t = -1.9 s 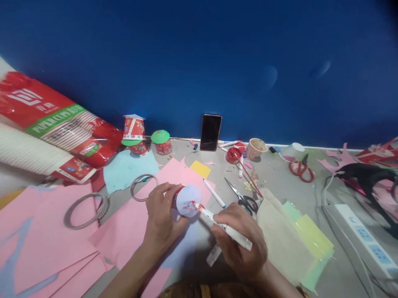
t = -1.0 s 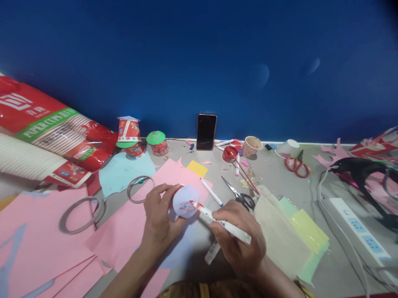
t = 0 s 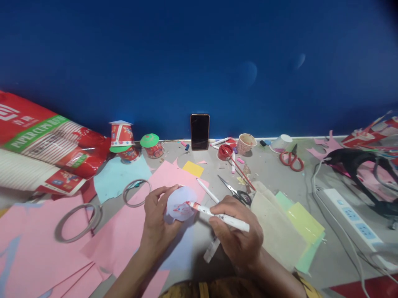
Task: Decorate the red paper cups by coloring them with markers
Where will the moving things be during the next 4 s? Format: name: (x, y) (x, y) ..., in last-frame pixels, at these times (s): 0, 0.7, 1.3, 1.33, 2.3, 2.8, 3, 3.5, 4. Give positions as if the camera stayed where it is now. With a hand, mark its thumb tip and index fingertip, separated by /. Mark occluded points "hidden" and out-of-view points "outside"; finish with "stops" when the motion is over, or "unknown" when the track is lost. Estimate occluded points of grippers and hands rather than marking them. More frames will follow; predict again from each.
white marker with red tip: (218, 216) (222, 214) (222, 213) (222, 213) (224, 215) stops
right hand: (215, 212)/(209, 217) (219, 210)/(212, 215) (220, 209)/(213, 214) (220, 209)/(213, 215) (221, 210)/(215, 216) (222, 209)/(214, 216) (225, 209)/(217, 218) stops

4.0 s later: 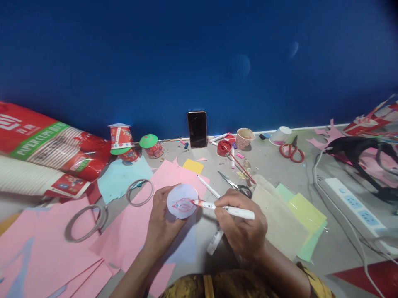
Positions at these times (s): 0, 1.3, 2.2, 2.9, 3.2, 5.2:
white marker with red tip: (223, 209) (220, 207) (233, 201) (228, 191) (227, 190) hidden
red cup with round lavender paper top: (182, 202) (183, 199) (184, 193) (177, 190) (177, 191) (106, 167)
left hand: (187, 206)/(179, 189) (190, 203)/(181, 191) (189, 201)/(178, 183) (182, 197)/(170, 184) (182, 195)/(171, 183) (217, 222)/(219, 227)
right hand: (222, 203)/(215, 212) (219, 203)/(212, 210) (229, 196)/(222, 201) (224, 191)/(221, 191) (224, 191)/(221, 191) unknown

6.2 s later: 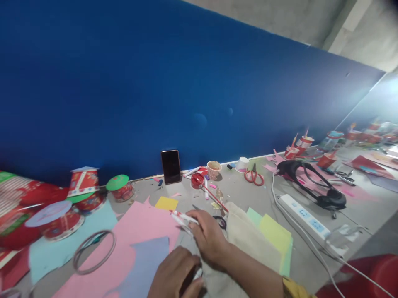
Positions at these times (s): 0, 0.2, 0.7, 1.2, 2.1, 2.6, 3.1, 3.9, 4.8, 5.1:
white marker with red tip: (188, 219) (195, 212) (192, 209) (199, 208) (191, 214) (189, 211) (189, 215) (189, 214) (192, 217) (192, 219)
thin metal ring: (95, 252) (95, 252) (95, 252) (95, 252) (95, 252) (95, 252) (95, 252) (97, 252) (146, 262) (147, 263)
lavender paper sheet with cutouts: (144, 267) (144, 267) (144, 267) (144, 267) (144, 267) (146, 267) (140, 278) outside stops
left hand: (203, 281)/(201, 269) outside/(219, 262) (203, 282)/(211, 281) (125, 285)/(132, 259) (136, 290)/(125, 297) (133, 267)/(129, 262) (165, 296)/(156, 254) (97, 266)/(104, 253) (138, 284)/(144, 280) (140, 289)/(145, 281)
right hand: (191, 224)/(184, 217) (195, 216)/(189, 210) (196, 216)/(190, 206) (196, 213)/(196, 215) (187, 224)/(195, 224) (188, 217)/(195, 218) (186, 218)/(190, 222) (188, 217)/(193, 223) (187, 219)/(193, 225) (187, 222)/(191, 225)

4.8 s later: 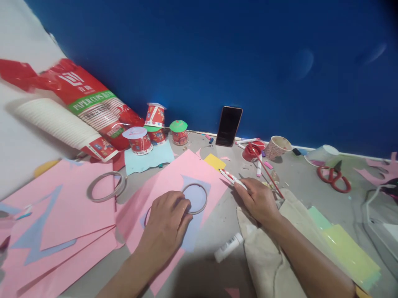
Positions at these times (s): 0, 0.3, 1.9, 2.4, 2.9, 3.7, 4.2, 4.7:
white marker with red tip: (239, 183) (239, 185) hidden (233, 182) (250, 179) (241, 189) (243, 174) (250, 172)
red paper cup with gold pattern: hidden hidden hidden outside (188, 171) (217, 181) (199, 177) (205, 181)
stack of nested paper cups: (70, 128) (70, 128) (60, 134) (11, 141) (66, 186) stops
left hand: (186, 210)/(190, 210) (185, 214)/(189, 211) (38, 104)/(31, 102) outside (174, 167)/(171, 171) (226, 183)/(220, 170) (199, 169)/(206, 169) (208, 172)/(215, 180)

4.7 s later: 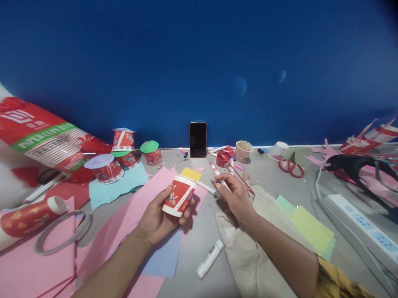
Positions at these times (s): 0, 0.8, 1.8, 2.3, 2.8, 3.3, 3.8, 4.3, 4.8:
white marker with red tip: (221, 178) (217, 179) (209, 190) (224, 210) (225, 216) (225, 218) (223, 218) (224, 218) (223, 222)
red paper cup with gold pattern: (178, 196) (186, 189) (175, 188) (182, 196) (185, 199) stops
left hand: (180, 186)/(188, 192) (187, 191)/(186, 185) (169, 184)/(179, 177) (178, 184)/(190, 186) (183, 189)/(192, 191) (185, 189)/(191, 194) stops
right hand: (217, 184)/(215, 182) (212, 189)/(212, 191) (208, 213)/(201, 184) (220, 212)/(211, 211) (220, 217)/(210, 217) (216, 221)/(208, 219) (216, 220)/(207, 220) (217, 220)/(208, 218) (214, 222)/(206, 224)

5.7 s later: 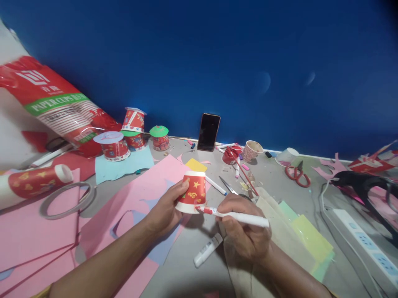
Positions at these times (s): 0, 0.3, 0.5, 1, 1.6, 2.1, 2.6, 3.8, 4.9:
white marker with red tip: (233, 216) (235, 214) (232, 217) (233, 215) (231, 230) (231, 232) (230, 230) (229, 235) (228, 233)
right hand: (226, 216)/(215, 214) (227, 214)/(216, 212) (225, 217)/(214, 217) (223, 213)/(215, 214) (219, 226)/(211, 228) (217, 228)/(211, 228) (216, 226)/(211, 227) (214, 231)/(208, 230) (215, 227)/(211, 227)

